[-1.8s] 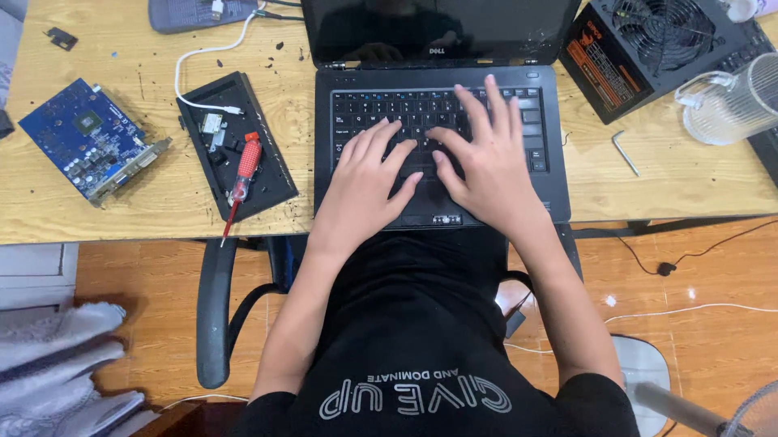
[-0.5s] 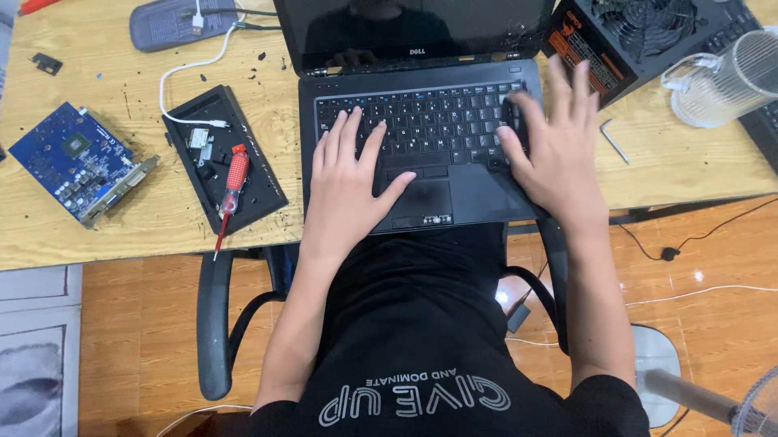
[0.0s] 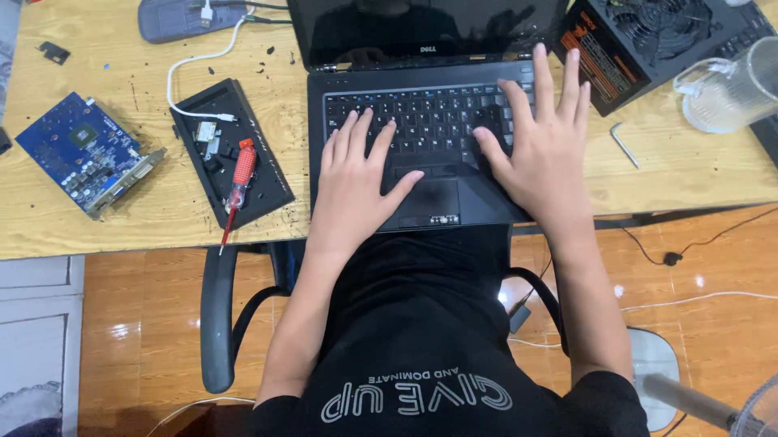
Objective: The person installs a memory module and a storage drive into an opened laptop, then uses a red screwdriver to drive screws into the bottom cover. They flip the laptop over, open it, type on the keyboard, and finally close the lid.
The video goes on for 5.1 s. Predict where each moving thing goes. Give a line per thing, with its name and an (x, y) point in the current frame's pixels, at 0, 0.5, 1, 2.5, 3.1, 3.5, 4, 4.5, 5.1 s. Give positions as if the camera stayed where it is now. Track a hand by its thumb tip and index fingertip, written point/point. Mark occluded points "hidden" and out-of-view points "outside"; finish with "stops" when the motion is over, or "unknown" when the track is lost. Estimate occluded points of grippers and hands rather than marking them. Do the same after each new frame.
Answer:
left hand: (419, 174)/(388, 121) (390, 149)/(344, 107) (396, 180)/(388, 116) (403, 160)/(387, 135) (359, 143)/(348, 121) (360, 157)/(356, 139) (399, 170)/(390, 149) (420, 178)/(416, 134) (376, 151)/(351, 134)
right hand: (479, 135)/(507, 91) (468, 140)/(495, 107) (410, 185)/(422, 135) (418, 160)/(420, 133) (424, 166)/(424, 149) (471, 146)/(473, 117) (443, 157)/(445, 123) (448, 162)/(440, 144) (434, 152)/(426, 119)

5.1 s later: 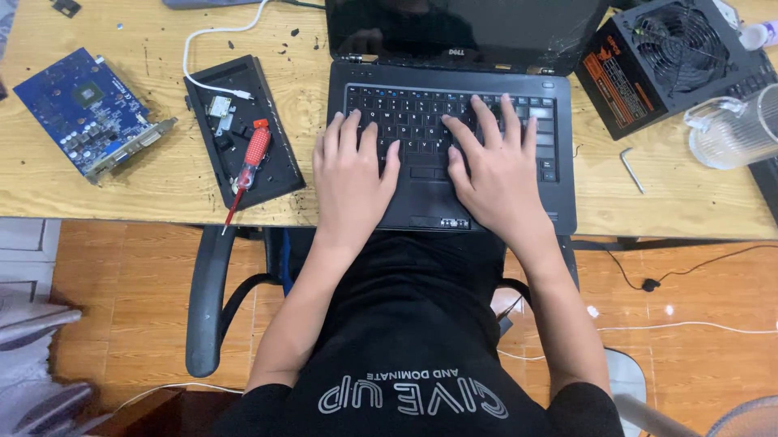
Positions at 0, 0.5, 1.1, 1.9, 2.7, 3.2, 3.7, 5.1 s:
left hand: (395, 146)/(371, 126) (415, 152)/(400, 116) (420, 176)/(415, 160) (406, 163)/(406, 138) (399, 169)/(401, 137) (378, 158)/(372, 136) (385, 159)/(379, 130) (422, 188)/(432, 156)
right hand: (454, 153)/(450, 119) (482, 167)/(472, 138) (458, 159)/(463, 134) (468, 153)/(473, 127) (452, 158)/(451, 132) (475, 155)/(478, 131) (462, 159)/(490, 114) (453, 194)/(464, 162)

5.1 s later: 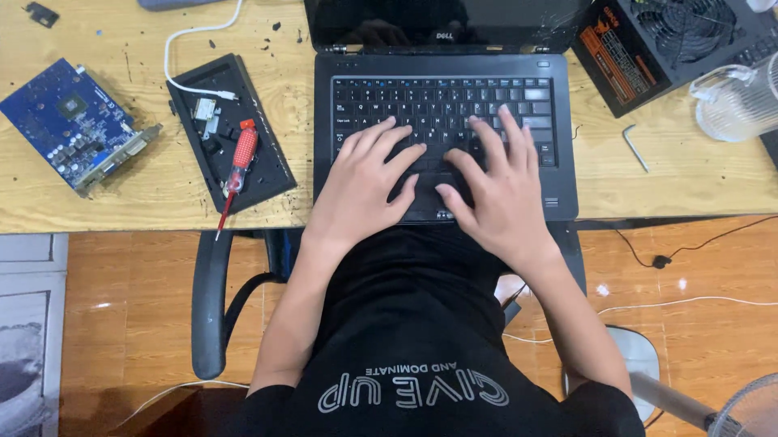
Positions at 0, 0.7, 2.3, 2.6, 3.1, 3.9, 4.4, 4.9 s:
black Dell laptop: (444, 101) (444, 101) (444, 101) (444, 101) (447, 112) (451, 129) (442, 132) (442, 132)
left hand: (413, 179)/(422, 146) (412, 182)/(421, 151) (461, 229)/(453, 183) (441, 216)/(448, 169) (442, 224)/(446, 157) (422, 243)/(433, 228) (390, 220)/(418, 175) (414, 230)/(416, 173)
right hand: (445, 184)/(454, 150) (495, 152)/(542, 103) unknown

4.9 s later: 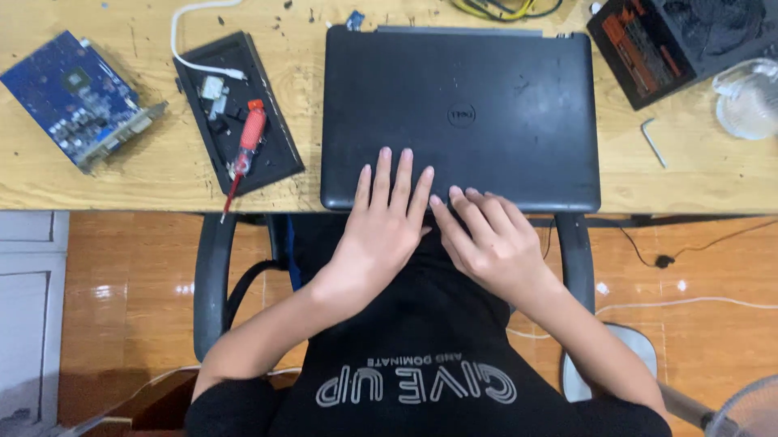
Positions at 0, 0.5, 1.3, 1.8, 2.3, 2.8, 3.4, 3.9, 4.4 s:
right hand: (447, 223)/(437, 197) (515, 123)/(565, 37) (507, 119)/(517, 93) (494, 118)/(529, 77) (493, 118)/(525, 84) (535, 91)/(545, 78) (529, 94)/(556, 62) (526, 78)/(529, 71) (506, 83)/(524, 68)

